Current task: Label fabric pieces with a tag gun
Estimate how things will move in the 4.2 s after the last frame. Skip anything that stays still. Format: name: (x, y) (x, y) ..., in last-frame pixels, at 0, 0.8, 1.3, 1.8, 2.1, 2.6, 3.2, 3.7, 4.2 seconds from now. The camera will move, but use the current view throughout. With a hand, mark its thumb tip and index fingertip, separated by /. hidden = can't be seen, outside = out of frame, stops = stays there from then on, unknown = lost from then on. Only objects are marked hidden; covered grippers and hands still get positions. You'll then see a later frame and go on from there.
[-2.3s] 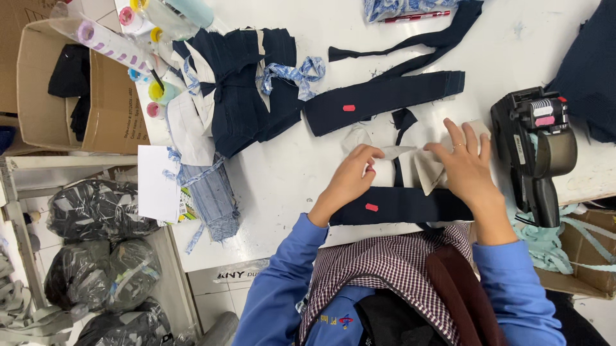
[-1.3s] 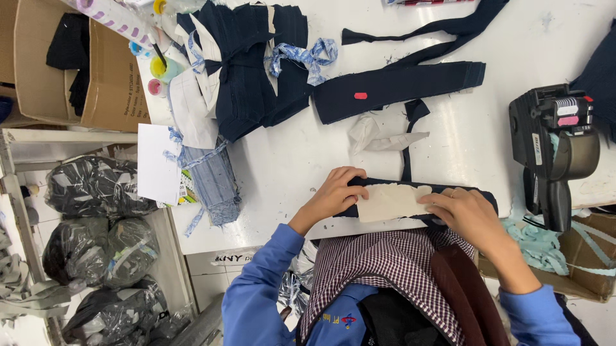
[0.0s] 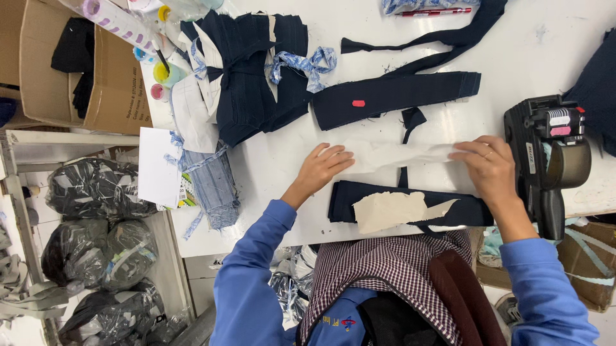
navy fabric stack with pink sticker: (397, 94) (397, 94) (397, 94) (397, 94) (395, 87) (398, 94) (356, 96) (397, 199) (402, 192)
thick navy fabric stack: (412, 205) (399, 213) (429, 159) (433, 116) (399, 121) stops
torn beige paper piece: (391, 210) (392, 229) (404, 177) (400, 135) (391, 129) stops
thin white paper strip: (399, 155) (410, 147) (410, 147) hidden hidden hidden hidden hidden hidden
left hand: (341, 159)/(353, 160) (366, 227)/(376, 197) (369, 183)/(375, 147) (369, 154)/(369, 127) (356, 89)/(353, 61) (366, 108)/(374, 70) (327, 136)/(308, 98) (354, 208)/(362, 181) (355, 203)/(357, 176)
right hand: (465, 146)/(453, 154) (424, 238)/(416, 205) (435, 187)/(443, 154) (434, 142)/(439, 118) (431, 87)/(437, 58) (424, 102)/(420, 68) (384, 49)/(367, 72) (425, 205)/(423, 182) (414, 205)/(414, 181)

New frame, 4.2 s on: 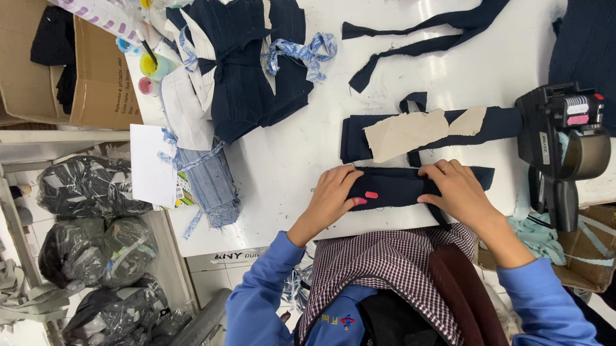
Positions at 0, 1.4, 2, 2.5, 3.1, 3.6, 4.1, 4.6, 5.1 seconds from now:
navy fabric stack with pink sticker: (409, 186) (414, 154) (416, 156) (432, 144) (431, 139) (428, 140) (429, 140) (432, 141) (438, 140)
thin plain navy fabric stack: hidden (415, 201) (413, 199) (425, 198) (429, 193) stops
left hand: (361, 200)/(362, 171) (367, 214)/(374, 216) (357, 165)/(352, 138) (374, 177)/(371, 151) (374, 182)/(375, 163) (375, 193)/(382, 186) (385, 181)/(381, 171) (349, 156)/(346, 145) (403, 180)/(389, 145)
right hand: (422, 200)/(422, 175) (473, 198)/(461, 201) (462, 169)/(457, 165) (486, 167)/(472, 153) (418, 175)/(396, 157) (416, 161)/(407, 154) (413, 160)/(402, 152) (424, 154)/(422, 158) (415, 160)/(410, 144)

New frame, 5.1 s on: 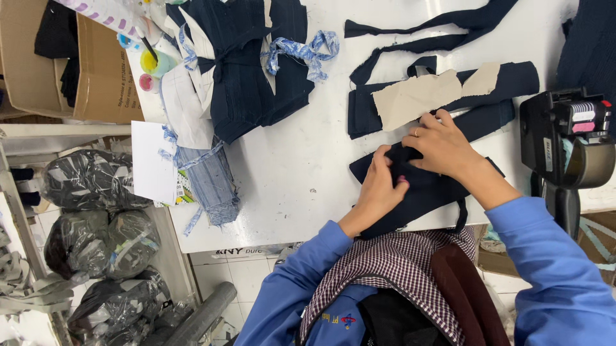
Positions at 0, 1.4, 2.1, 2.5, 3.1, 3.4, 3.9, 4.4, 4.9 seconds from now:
black tag gun: (565, 149) (565, 149) (565, 149) (565, 149) (565, 149) (565, 149) (565, 149) (547, 156) (450, 217)
navy fabric stack with pink sticker: (438, 142) (436, 143) (437, 144) (432, 144) (432, 144) (432, 144) (432, 144) (440, 150) (448, 151)
thin plain navy fabric stack: (431, 197) (433, 193) (429, 197) (429, 197) (424, 211) (325, 181) (305, 155) stops
left hand: (401, 182)/(388, 147) (374, 245)/(386, 232) (375, 191)/(374, 180) (410, 215)/(405, 184) (384, 237)/(382, 216) (300, 207)/(296, 188) (355, 184)/(363, 161) (422, 209)/(416, 165) (444, 266)/(454, 184)
right hand: (415, 162)/(410, 145) (499, 175)/(503, 168) (441, 200)/(437, 176) (457, 199)/(452, 175) (460, 209)/(454, 189) (359, 160)/(354, 142) (512, 162)/(524, 115) (508, 202)/(509, 189) (460, 265)/(497, 219)

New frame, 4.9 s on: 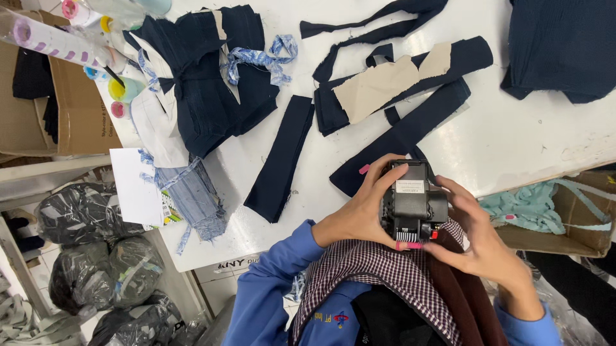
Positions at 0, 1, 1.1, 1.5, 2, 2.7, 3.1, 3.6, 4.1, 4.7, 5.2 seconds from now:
black tag gun: (412, 200) (415, 200) (415, 201) (412, 201) (412, 198) (414, 199) (412, 198) (415, 198) (410, 197) (441, 189) (438, 223)
left hand: (411, 249)/(406, 167) (387, 221)/(386, 219) (386, 218)/(382, 221) (381, 210)/(370, 232) (384, 217)/(380, 222) (384, 215)/(383, 220) (382, 218)/(385, 217) (377, 212)/(387, 212) (407, 259)/(389, 173) (354, 185)/(361, 166) (362, 191)/(354, 191)
right hand: (429, 246)/(452, 196) (434, 230)/(438, 199) (433, 231)/(437, 199) (433, 231)/(434, 199) (431, 228)/(433, 197) (433, 230)/(436, 198) (430, 229)/(434, 197) (433, 228)/(436, 197) (430, 227)/(433, 197) (460, 229)/(475, 228) (468, 250)/(459, 229)

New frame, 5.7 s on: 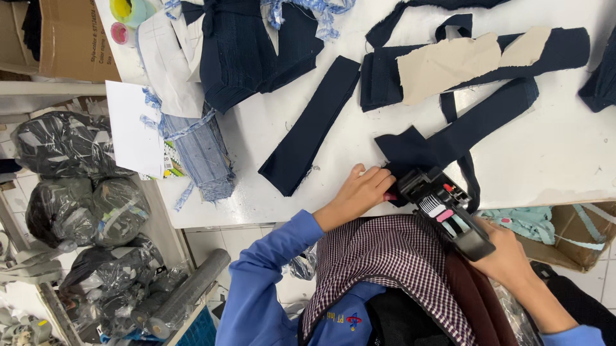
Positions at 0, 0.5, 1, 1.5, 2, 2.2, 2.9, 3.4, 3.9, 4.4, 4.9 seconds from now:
black tag gun: (443, 210) (442, 210) (460, 218) (455, 218) (459, 217) (459, 213) (465, 220) (457, 212) (450, 210) (456, 215) (461, 223)
left hand: (389, 192)/(391, 179) (368, 154)/(376, 143) (401, 180)/(393, 184) (375, 152)/(374, 138) (379, 160)/(385, 160) (386, 175)/(388, 185) (402, 180)/(393, 181) (406, 195)/(399, 182) (389, 169)/(390, 167) (404, 196)/(401, 180) (390, 161)/(393, 162)
right hand: (466, 245)/(466, 232) (459, 248)/(462, 226) (484, 260)/(480, 239) (477, 257)/(480, 218) (476, 256)/(478, 224) (477, 253)/(480, 220) (487, 260)/(485, 244) (479, 252)/(480, 222) (470, 247)/(469, 228) (483, 256)/(479, 221) (479, 249)/(477, 240)

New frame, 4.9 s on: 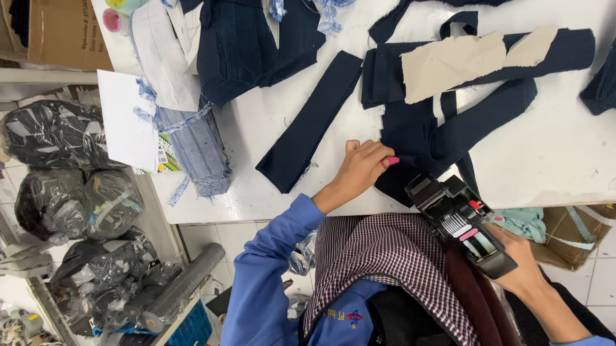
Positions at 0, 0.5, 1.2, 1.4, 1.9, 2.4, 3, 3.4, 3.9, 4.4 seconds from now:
black tag gun: (459, 221) (499, 213) (496, 217) (475, 225) (469, 219) (463, 227) (460, 220) (460, 220) (458, 217) (474, 218)
navy fabric stack with pink sticker: (457, 134) (460, 134) (467, 133) (467, 132) (467, 134) (467, 132) (474, 131) (476, 127) (470, 130) (469, 132)
left hand: (391, 158)/(393, 158) (403, 147)/(404, 146) (408, 186)/(401, 180) (403, 150)/(401, 150) (415, 167)/(408, 165) (391, 138)/(393, 137) (429, 150)/(398, 124) (414, 136)/(377, 120) (376, 145)/(373, 134) (401, 177)/(401, 181)
right hand: (477, 247)/(475, 238) (494, 246)/(509, 243) (497, 251)/(511, 241) (504, 266)/(495, 236) (501, 261)/(491, 239) (486, 263)/(484, 234) (485, 257)/(479, 238) (486, 258)/(485, 253) (482, 254)/(479, 223) (485, 254)/(492, 225)

